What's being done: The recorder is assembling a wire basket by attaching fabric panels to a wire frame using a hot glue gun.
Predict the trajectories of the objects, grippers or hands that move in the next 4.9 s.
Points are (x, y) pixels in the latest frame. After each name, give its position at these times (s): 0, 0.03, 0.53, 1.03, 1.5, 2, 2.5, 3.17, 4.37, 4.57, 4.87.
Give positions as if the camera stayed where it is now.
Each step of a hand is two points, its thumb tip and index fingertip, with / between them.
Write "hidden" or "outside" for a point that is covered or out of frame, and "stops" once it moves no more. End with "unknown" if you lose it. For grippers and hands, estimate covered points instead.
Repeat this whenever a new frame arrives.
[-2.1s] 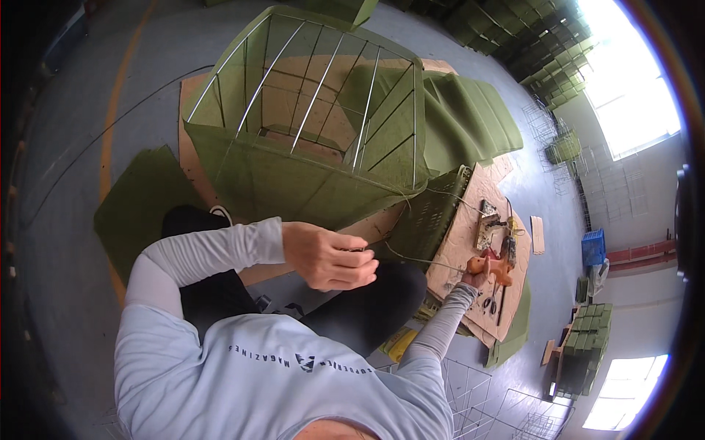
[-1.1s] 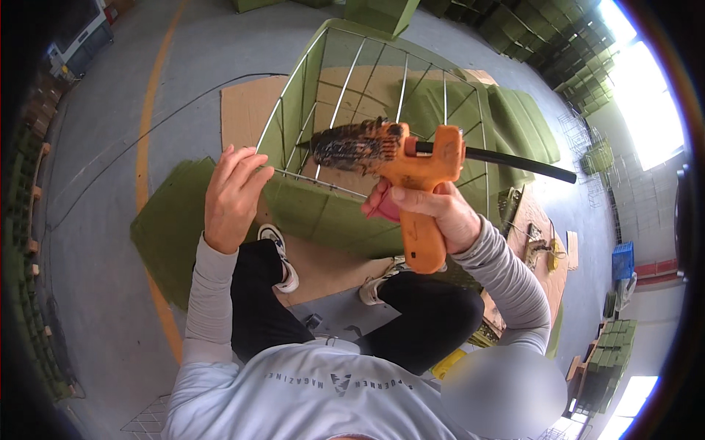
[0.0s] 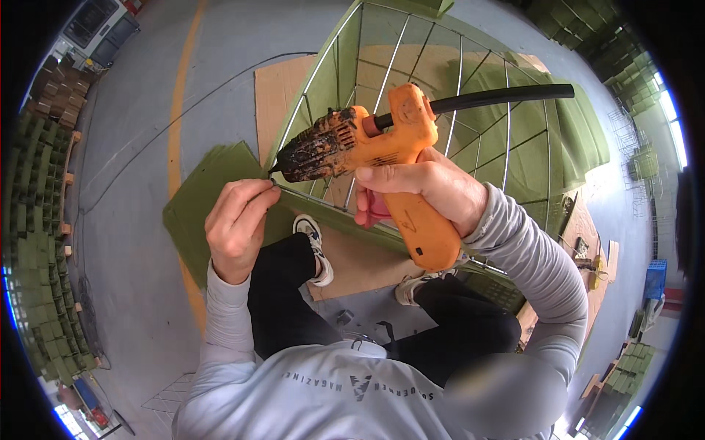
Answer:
orange hot glue gun: (380, 148) (379, 148) (390, 136) (394, 128) (392, 116) (396, 104) (403, 89) (401, 76) (404, 59) (407, 60) (396, 89)
right hand: (360, 177)/(354, 184) (360, 175)/(355, 182) (372, 161)/(368, 169) (381, 153)/(377, 161) (383, 139)/(379, 143) (386, 124)/(382, 130) (391, 108)/(389, 116) (390, 92)/(389, 101) (387, 71)/(389, 81) (391, 72)/(392, 82) (383, 106)/(384, 116)

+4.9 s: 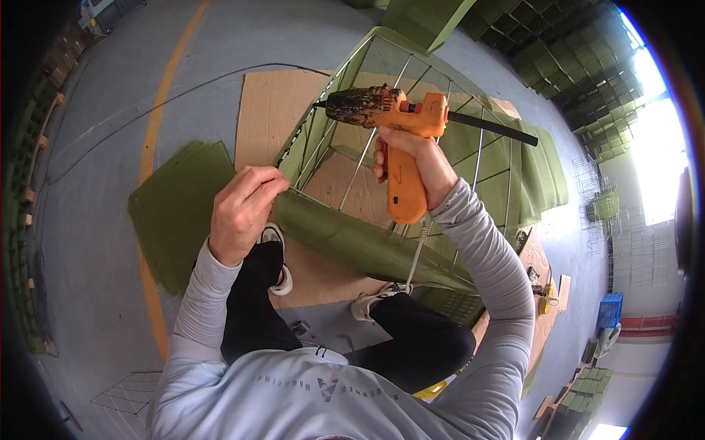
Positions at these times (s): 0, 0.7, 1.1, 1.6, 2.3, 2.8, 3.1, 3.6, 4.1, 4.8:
orange hot glue gun: (397, 119) (391, 131) (386, 148) (382, 170) (383, 173) (399, 186) (408, 189) (429, 200) (427, 202) (446, 221)
left hand: (272, 192)/(282, 181) (273, 192)/(281, 181) (269, 192)/(277, 182) (263, 200)/(273, 188) (260, 203)/(272, 190) (263, 199)/(271, 188) (265, 194)/(273, 186) unknown
right hand: (384, 130)/(381, 139) (377, 145)/(370, 152) (378, 169)/(374, 175) (375, 199)/(369, 201) (377, 203)/(373, 204) (394, 218)/(390, 222) (401, 222)/(399, 225) (422, 234)/(421, 237) (419, 236)/(414, 236) (438, 251)/(438, 251)

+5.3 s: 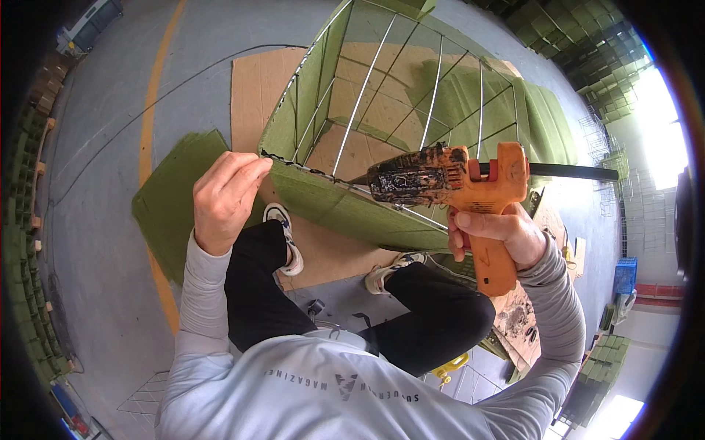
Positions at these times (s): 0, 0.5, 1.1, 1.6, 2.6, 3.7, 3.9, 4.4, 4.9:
orange hot glue gun: (465, 184) (473, 190) (484, 205) (496, 219) (503, 230) (513, 244) (517, 246) (528, 254) (534, 260)
left hand: (261, 170)/(265, 160) (266, 180)/(269, 168) (278, 187)/(278, 181) (277, 189)/(285, 181) unknown
right hand: (459, 219)/(457, 223) (463, 224)/(461, 228) (473, 238)/(471, 240) (485, 252)/(481, 249) (491, 261)/(485, 256) (501, 274)/(493, 266) (505, 275)/(497, 269) (515, 283)/(508, 279) (521, 289)/(515, 285)

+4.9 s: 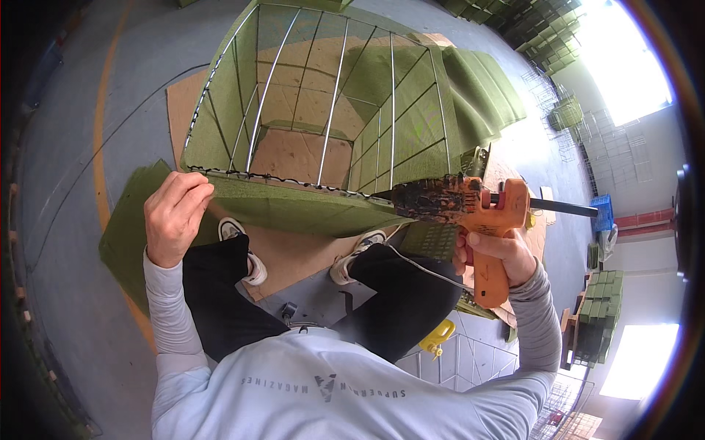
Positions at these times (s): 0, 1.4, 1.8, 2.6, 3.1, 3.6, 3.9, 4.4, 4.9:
orange hot glue gun: (476, 207) (497, 220) (507, 223) (515, 226) (523, 228) (528, 231) (528, 229) (529, 221) (529, 227)
right hand: (468, 240)/(463, 237) (488, 248)/(484, 242) (497, 252)/(493, 246) (503, 257)/(500, 250) (516, 261)/(509, 246) (517, 263)/(510, 250) (515, 262)/(512, 251) (517, 249)/(512, 240) (521, 252)/(515, 244)

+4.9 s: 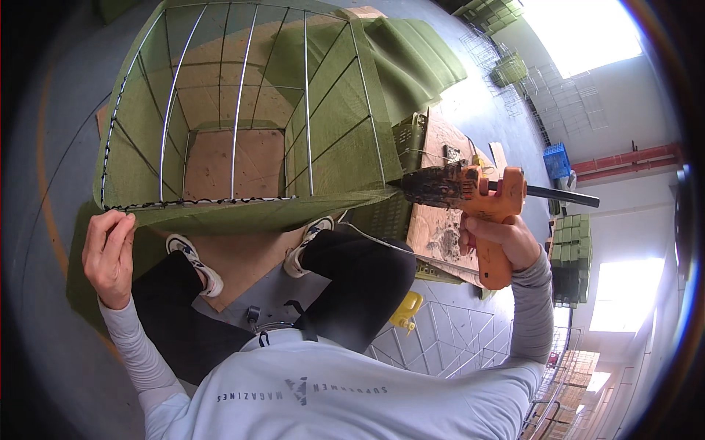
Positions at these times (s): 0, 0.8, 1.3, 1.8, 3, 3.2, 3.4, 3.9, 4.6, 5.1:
orange hot glue gun: (477, 196) (489, 217) (491, 212) (475, 214) (482, 223) (491, 220) (493, 214) (486, 199) (483, 184) (475, 196)
left hand: (129, 225)/(126, 215) (128, 252)/(126, 245) (125, 255)/(123, 246) (128, 256)/(124, 246) stops
right hand: (471, 224)/(463, 216) (480, 262)/(474, 249) (481, 263)/(474, 244) (465, 252)/(455, 245) (468, 272)/(467, 258) (480, 277)/(474, 256) (480, 270)/(474, 247) (473, 247)/(473, 233) (469, 222)/(468, 210) (474, 237)/(464, 222)

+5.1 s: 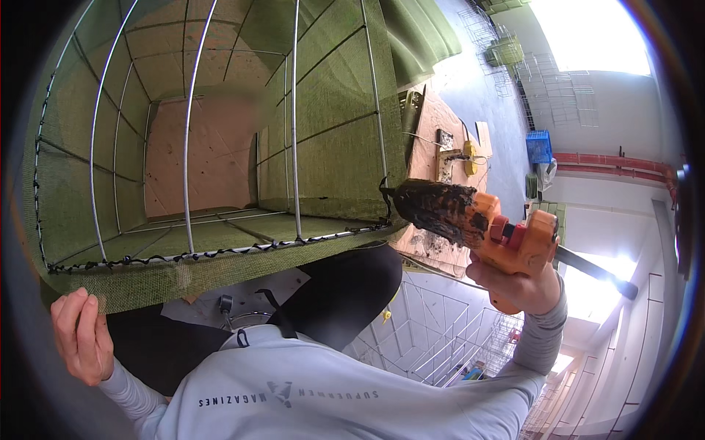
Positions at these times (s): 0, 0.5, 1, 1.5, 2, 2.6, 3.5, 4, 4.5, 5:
orange hot glue gun: (490, 231) (466, 229) (475, 231) (495, 213) (495, 200) (496, 197) (494, 179) (487, 160) (484, 145) (480, 148)
right hand: (479, 274)/(474, 262) (452, 278)/(476, 240) (458, 283)/(481, 248) (483, 264)/(475, 258) (478, 251)/(480, 225) (472, 248)/(473, 231) (473, 226)/(472, 202) (467, 204)/(469, 183) (464, 185)/(464, 171) (459, 190)/(462, 175)

